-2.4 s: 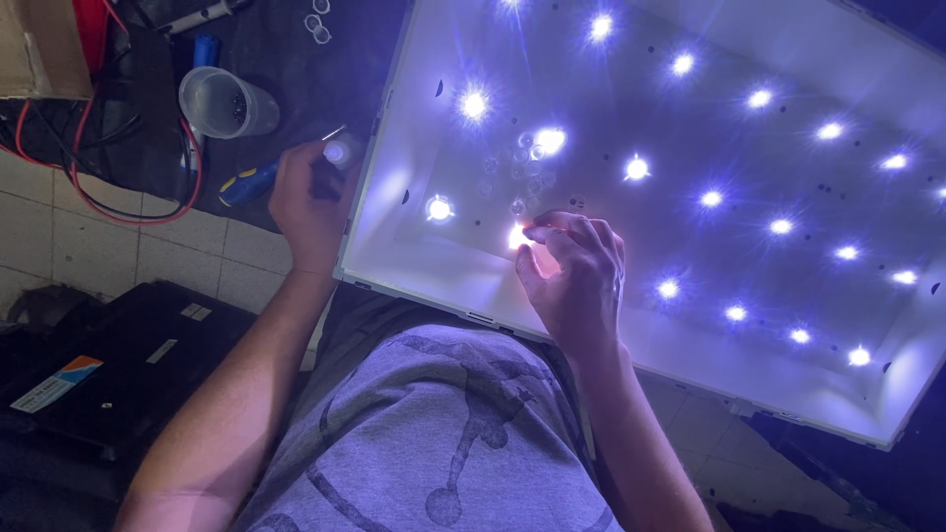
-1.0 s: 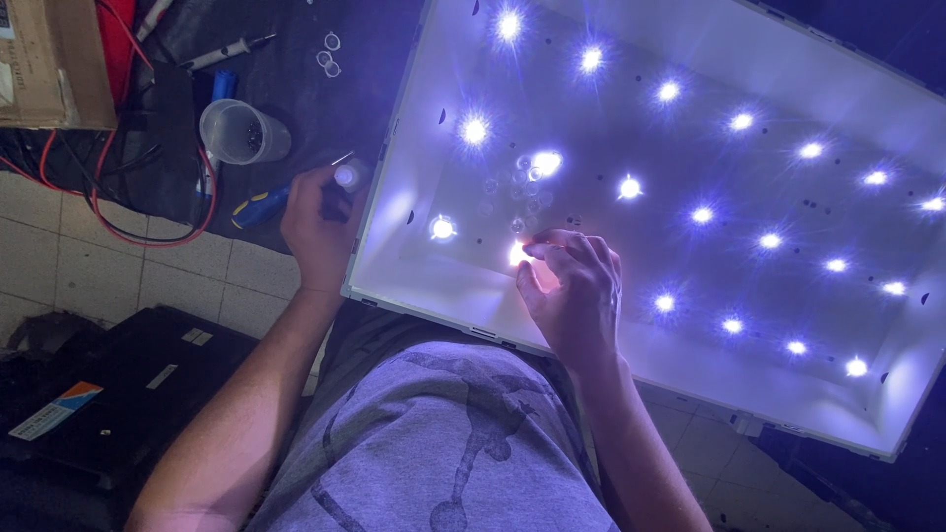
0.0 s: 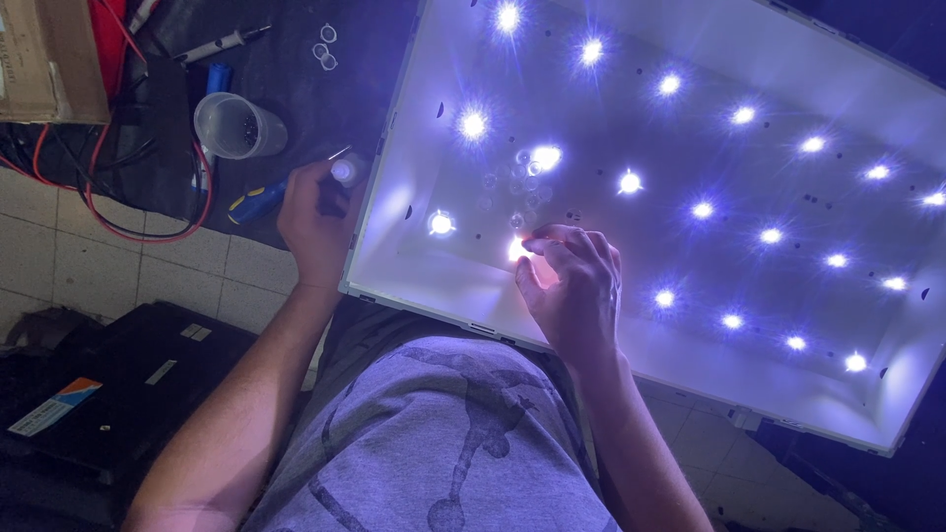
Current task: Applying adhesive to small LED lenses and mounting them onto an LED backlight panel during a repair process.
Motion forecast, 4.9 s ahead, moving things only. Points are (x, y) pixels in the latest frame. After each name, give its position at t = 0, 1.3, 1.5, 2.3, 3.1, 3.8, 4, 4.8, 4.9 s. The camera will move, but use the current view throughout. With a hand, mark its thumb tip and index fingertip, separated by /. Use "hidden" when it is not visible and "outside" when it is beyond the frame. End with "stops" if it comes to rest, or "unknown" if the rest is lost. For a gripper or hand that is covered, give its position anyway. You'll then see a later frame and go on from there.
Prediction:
white plastic glue bottle: (347, 170) (347, 170) (347, 171) (346, 169) (345, 170) (348, 171) (347, 175) (485, 349) (538, 376)
small clear LED lens: hidden hidden hidden hidden hidden (528, 215) (540, 210) (556, 313) (569, 322)
left hand: (359, 176)/(342, 167) (360, 177)/(340, 165) (359, 175)/(340, 165) (358, 174)/(341, 165) (360, 174)/(339, 164) (359, 176)/(340, 166) (360, 181)/(339, 171) (500, 369)/(492, 338) (549, 399)/(542, 363)
right hand: (523, 262)/(526, 248) (524, 263)/(528, 247) (525, 263)/(527, 247) (526, 260)/(526, 246) (565, 235)/(560, 212) (537, 225)/(532, 214) (547, 220)/(542, 210) (548, 325)/(565, 305) (560, 334)/(574, 319)

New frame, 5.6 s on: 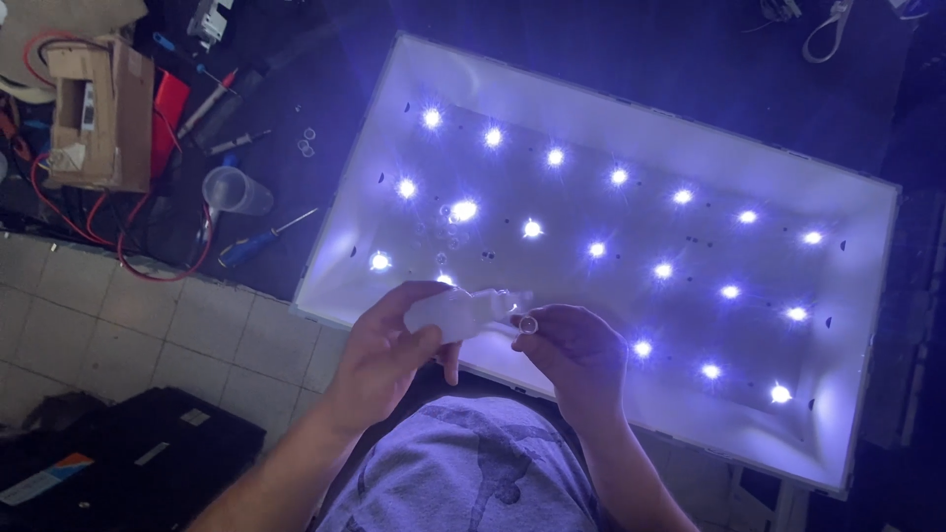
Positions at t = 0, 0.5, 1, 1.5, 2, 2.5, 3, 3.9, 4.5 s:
white plastic glue bottle: (455, 313) (407, 264) (389, 288) (392, 290) (389, 294) (382, 295) (369, 290) (374, 313) (366, 311)
small clear LED lens: (528, 325) (503, 321) (501, 329) (497, 330) (494, 331) stops
left hand: (437, 334)/(453, 292) (393, 262)/(411, 231) (404, 289)/(399, 253) (410, 291)/(401, 255) (404, 299)/(396, 261) (399, 298)/(390, 263) (376, 292)/(377, 252) (387, 320)/(382, 283) (376, 318)/(375, 281)
right hand: (519, 340)/(532, 316) (488, 329)/(514, 315) (491, 337)/(518, 323) (489, 336)/(515, 320) (485, 340)/(509, 327) stops

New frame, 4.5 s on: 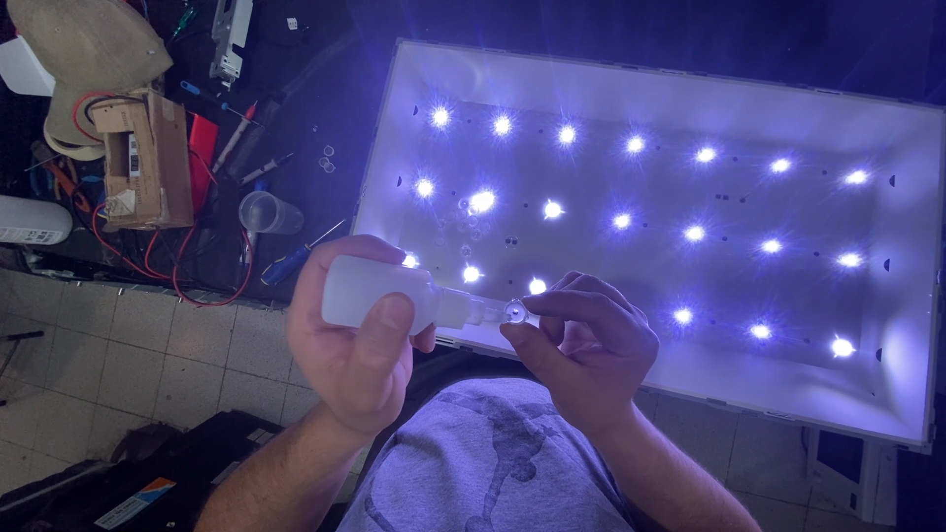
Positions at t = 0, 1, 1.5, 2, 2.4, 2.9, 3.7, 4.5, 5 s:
white plastic glue bottle: (390, 297) (413, 307) (413, 306) (414, 307) (410, 303) (357, 245) (299, 229) (316, 230) (316, 228)
small clear LED lens: (514, 312) (512, 312) (511, 309) (512, 308) (511, 306) (528, 303) (589, 312) (605, 300) (607, 303)
left hand: (399, 301)/(396, 269) (433, 314)/(417, 275) (433, 315)/(415, 273) (433, 318)/(413, 273) (428, 308)/(413, 270) (331, 262)/(361, 239) (324, 232)/(297, 225) (329, 229)/(308, 226) (326, 228)/(309, 227)
right hand: (507, 321)/(532, 305) (505, 320)/(526, 304) (504, 320)/(528, 305) (504, 319)/(528, 303) (504, 319)/(528, 301) (522, 315)/(540, 301) (588, 318)/(598, 312) (610, 306)/(614, 294) (618, 315)/(615, 302)

